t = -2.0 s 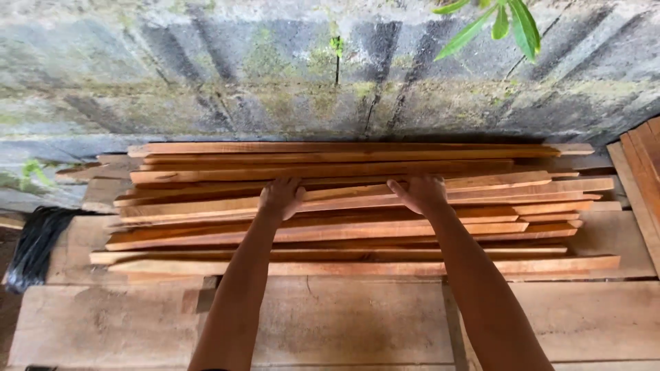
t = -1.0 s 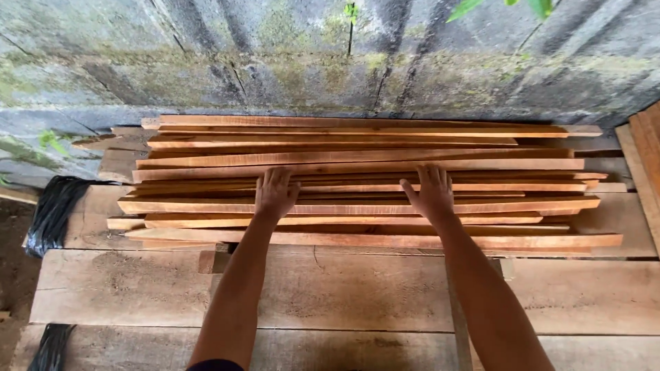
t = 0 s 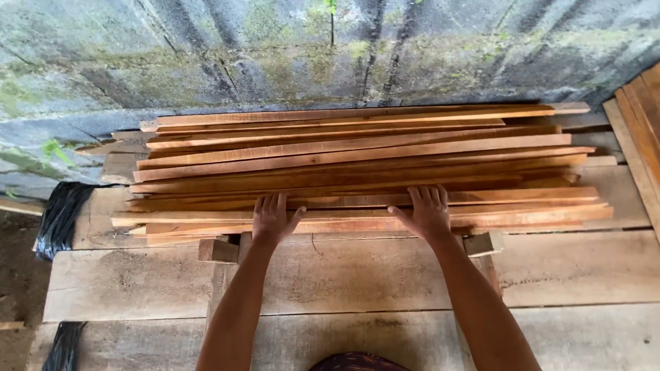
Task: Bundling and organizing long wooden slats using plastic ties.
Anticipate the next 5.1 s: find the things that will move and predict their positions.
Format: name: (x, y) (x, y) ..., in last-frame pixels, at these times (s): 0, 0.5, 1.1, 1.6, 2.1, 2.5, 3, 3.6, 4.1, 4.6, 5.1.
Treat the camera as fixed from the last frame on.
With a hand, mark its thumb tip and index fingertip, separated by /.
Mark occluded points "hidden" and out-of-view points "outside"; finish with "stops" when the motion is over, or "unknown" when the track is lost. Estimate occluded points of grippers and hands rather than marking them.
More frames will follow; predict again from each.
long wooden slat: (356, 204) (360, 231) (362, 237) (354, 247) (314, 267) (352, 275) (349, 294) (344, 289) (352, 288) (348, 292) (354, 295)
left hand: (303, 209)/(287, 196) (310, 236)/(290, 219) (296, 232)/(291, 218) (300, 244)/(287, 222) (293, 257)/(281, 240) (278, 263)/(262, 249) (290, 287)/(283, 273) (297, 286)/(287, 271) (331, 278)/(330, 272) (336, 280)/(331, 270) (296, 283)/(277, 277)
right hand: (392, 209)/(410, 189) (400, 237)/(412, 205) (416, 229)/(420, 216) (422, 237)/(432, 214) (411, 243)/(421, 222) (422, 251)/(439, 236) (404, 287)/(414, 269) (399, 284)/(411, 268) (353, 277)/(358, 278) (342, 278)/(351, 272) (413, 281)/(428, 265)

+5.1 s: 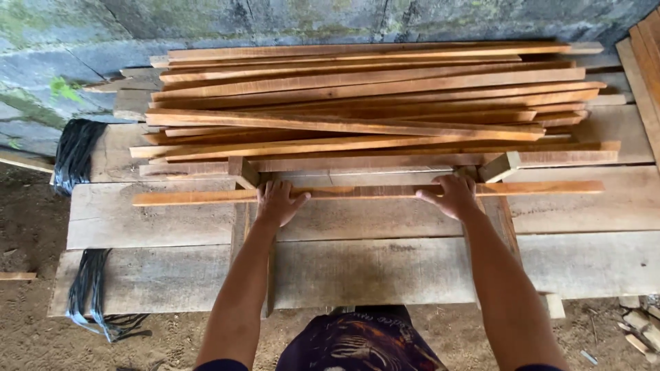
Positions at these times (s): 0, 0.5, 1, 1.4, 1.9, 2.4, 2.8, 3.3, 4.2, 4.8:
long reddish wooden slat: (376, 162) (376, 162) (376, 162) (376, 162) (372, 164) (371, 159) (368, 156) (366, 146) (375, 211) (372, 201)
left hand: (308, 196)/(289, 193) (354, 193)/(342, 193) (360, 193)/(349, 193) (358, 181)/(352, 188) (318, 186)/(303, 168) (315, 179)/(306, 162) (310, 177)/(302, 162) (291, 143)/(288, 142) (306, 217)/(293, 200) (307, 209)/(296, 193)
right hand: (419, 195)/(433, 183) (410, 194)/(428, 189) (375, 185)/(395, 199) (395, 166)/(400, 168) (407, 178)/(419, 156) (409, 172)/(416, 153) (410, 173)/(421, 154) (428, 139)/(436, 140) (419, 207)/(430, 188) (410, 207)/(419, 189)

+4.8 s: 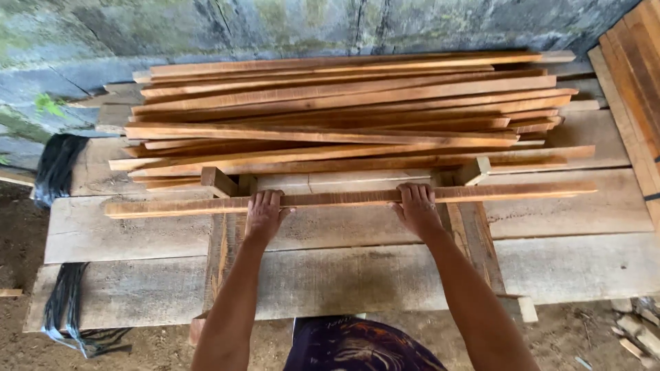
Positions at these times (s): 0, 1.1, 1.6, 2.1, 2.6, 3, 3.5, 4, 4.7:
long reddish wooden slat: (351, 198) (356, 209) (350, 209) (348, 217) (343, 218) (341, 214) (342, 221) (346, 220) (338, 208)
yellowish wooden slat: (325, 154) (325, 154) (325, 154) (325, 154) (325, 154) (325, 154) (325, 154) (325, 154) (324, 171)
long brown wooden slat: (323, 135) (323, 135) (323, 135) (323, 135) (323, 135) (323, 135) (323, 135) (323, 135) (319, 152)
left hand: (291, 209)/(280, 194) (260, 220)/(255, 204) (287, 220)/(271, 208) (317, 232)/(305, 217) (320, 206)/(303, 221) (317, 205)/(306, 218) (313, 203)/(304, 213) (292, 204)/(283, 215) (275, 173)/(274, 179)
right hand: (392, 205)/(399, 187) (441, 214)/(447, 201) (365, 220)/(380, 203) (365, 230)/(380, 220) (361, 232)/(385, 227) (365, 205)/(384, 224) (365, 198)/(379, 208) (380, 198)/(393, 209) (384, 167)/(389, 165)

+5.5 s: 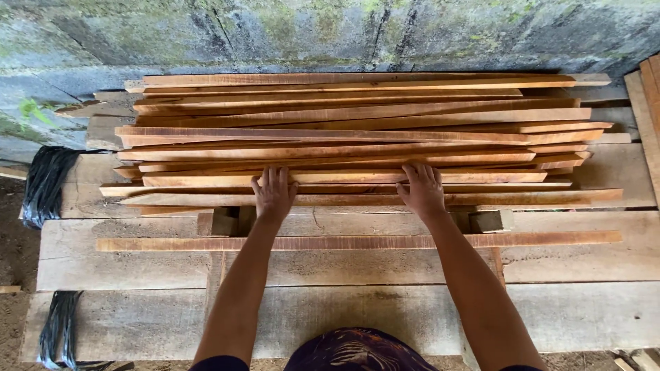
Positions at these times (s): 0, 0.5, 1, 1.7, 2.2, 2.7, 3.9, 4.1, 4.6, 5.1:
yellowish wooden slat: (345, 177) (350, 177) (355, 218) (346, 273) (351, 265) (351, 251) stops
left hand: (295, 184)/(285, 170) (280, 181)/(276, 163) (280, 217)/(264, 199) (283, 274)/(273, 258) (271, 268)/(272, 256) (271, 252)/(270, 250) (288, 253)/(295, 248) (289, 253)/(293, 246) (306, 236)/(299, 230) (316, 241)/(299, 232)
right hand: (398, 185)/(404, 165) (415, 184)/(417, 165) (411, 216)/(427, 197) (395, 273)/(406, 254) (405, 266)/(410, 254) (411, 248)/(412, 246) (400, 249)/(394, 244) (399, 252)/(401, 244) (389, 241)/(399, 224) (386, 238)/(399, 232)

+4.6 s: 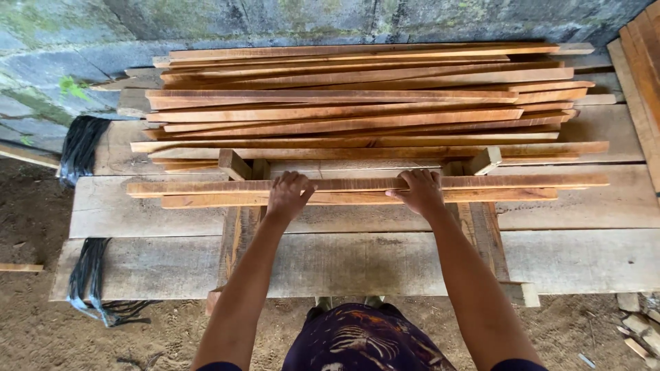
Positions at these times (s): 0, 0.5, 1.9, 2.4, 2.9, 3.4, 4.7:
long brown wooden slat: (335, 97) (335, 97) (335, 97) (332, 88) (339, 85) (338, 131) (343, 193)
left hand: (314, 188)/(308, 182) (323, 193)/(308, 187) (284, 123)/(276, 109) (282, 115)/(275, 100) (284, 113)/(269, 92) (282, 154)/(259, 133) (274, 204)/(274, 190)
right hand: (391, 193)/(400, 178) (388, 189)/(400, 186) (407, 117)/(411, 115) (395, 113)/(399, 98) (420, 109)/(424, 86) (410, 147)/(428, 125) (414, 202)/(419, 191)

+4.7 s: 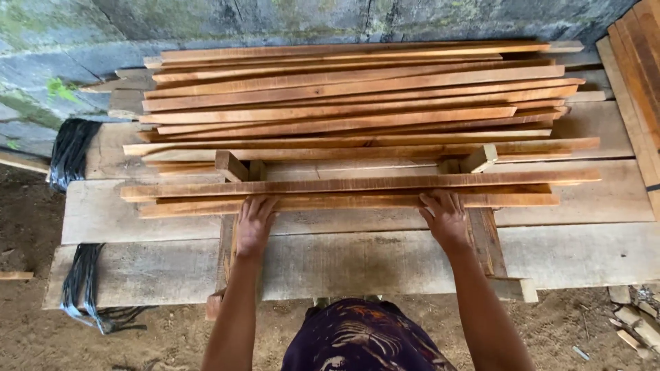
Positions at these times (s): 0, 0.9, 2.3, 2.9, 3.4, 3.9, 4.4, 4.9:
long reddish wooden slat: (361, 184) (361, 184) (361, 184) (361, 184) (362, 189) (362, 196) stops
left hand: (278, 211)/(277, 197) (277, 209)/(272, 198) (288, 213)/(276, 197) (278, 212)/(278, 197) (293, 195)/(290, 179) (288, 194)/(281, 201) (279, 193)/(270, 207) (278, 193)/(270, 206)
right hand: (416, 206)/(421, 195) (416, 197)/(427, 187) (422, 212)/(429, 189) (421, 204)/(428, 196) (393, 204)/(396, 176) (393, 195)/(402, 191) (393, 191)/(405, 197) (394, 190)/(406, 201)

